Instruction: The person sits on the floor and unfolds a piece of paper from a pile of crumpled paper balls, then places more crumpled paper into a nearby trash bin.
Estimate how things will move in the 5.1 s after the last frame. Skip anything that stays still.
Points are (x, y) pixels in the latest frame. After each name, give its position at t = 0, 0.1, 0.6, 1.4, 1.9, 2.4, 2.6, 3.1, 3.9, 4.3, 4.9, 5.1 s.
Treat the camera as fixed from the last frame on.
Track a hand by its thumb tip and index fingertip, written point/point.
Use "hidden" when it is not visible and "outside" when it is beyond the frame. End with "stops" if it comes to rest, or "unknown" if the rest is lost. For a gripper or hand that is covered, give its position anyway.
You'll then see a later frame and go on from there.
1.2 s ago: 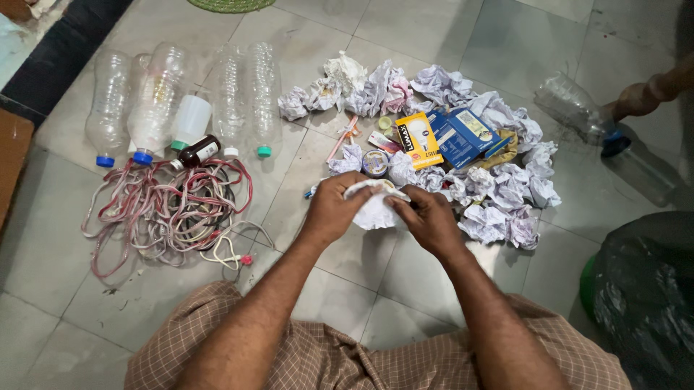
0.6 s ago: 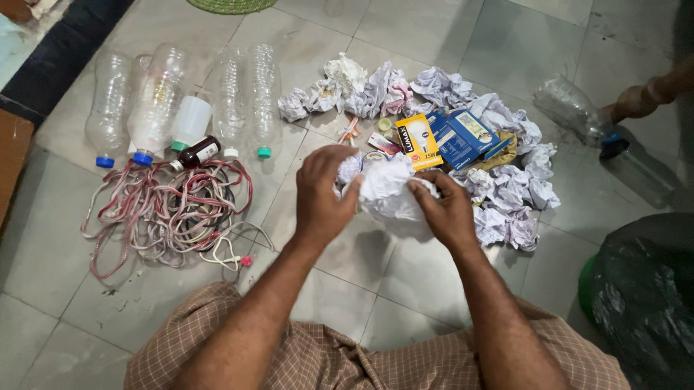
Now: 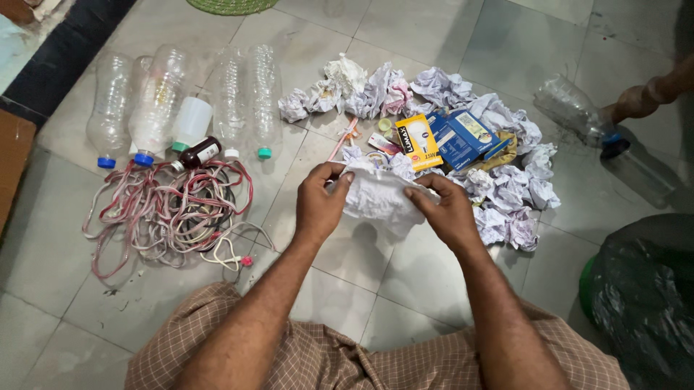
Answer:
wrinkled white paper sheet: (381, 197) (386, 193) (382, 194) (382, 208) (392, 199) (381, 214) (381, 212) (371, 217) (398, 184) (390, 180) (392, 229) (391, 229)
left hand: (350, 175)/(345, 167) (355, 178)/(346, 161) (378, 192)/(378, 171) (378, 202)/(378, 196) (364, 189)/(372, 181) (381, 195)/(379, 198) (379, 190)/(362, 203) (380, 199)/(379, 199) (359, 176)/(363, 177) (354, 172)/(353, 166) (386, 208)/(391, 195) (391, 213)/(386, 196)
right hand: (408, 193)/(410, 190) (414, 188)/(413, 188) (401, 196)/(391, 181) (403, 195)/(411, 192) (438, 174)/(425, 174) (411, 188)/(403, 193) (410, 192)/(403, 193) (391, 200)/(389, 201) (452, 163)/(439, 163) (433, 174)/(432, 164) (408, 188)/(404, 187) (400, 201)/(401, 195)

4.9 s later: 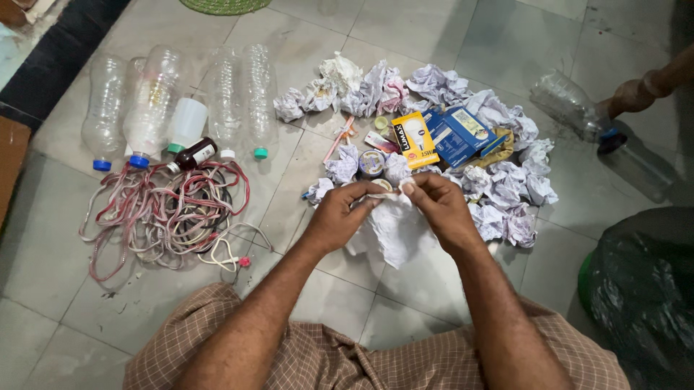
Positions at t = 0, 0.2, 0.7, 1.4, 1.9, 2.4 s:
wrinkled white paper sheet: (389, 226) (388, 226) (399, 197) (374, 208) (371, 222) (373, 197)
left hand: (382, 206)/(387, 193) (387, 211)/(382, 193) (368, 185)/(364, 190) (381, 201)/(371, 194) (376, 195)/(365, 201) (345, 173)/(337, 164)
right hand: (404, 185)/(400, 184) (396, 198)/(397, 193) (448, 165)/(448, 163) (386, 209)/(386, 199) (391, 202)/(393, 193) (418, 182)/(424, 175)

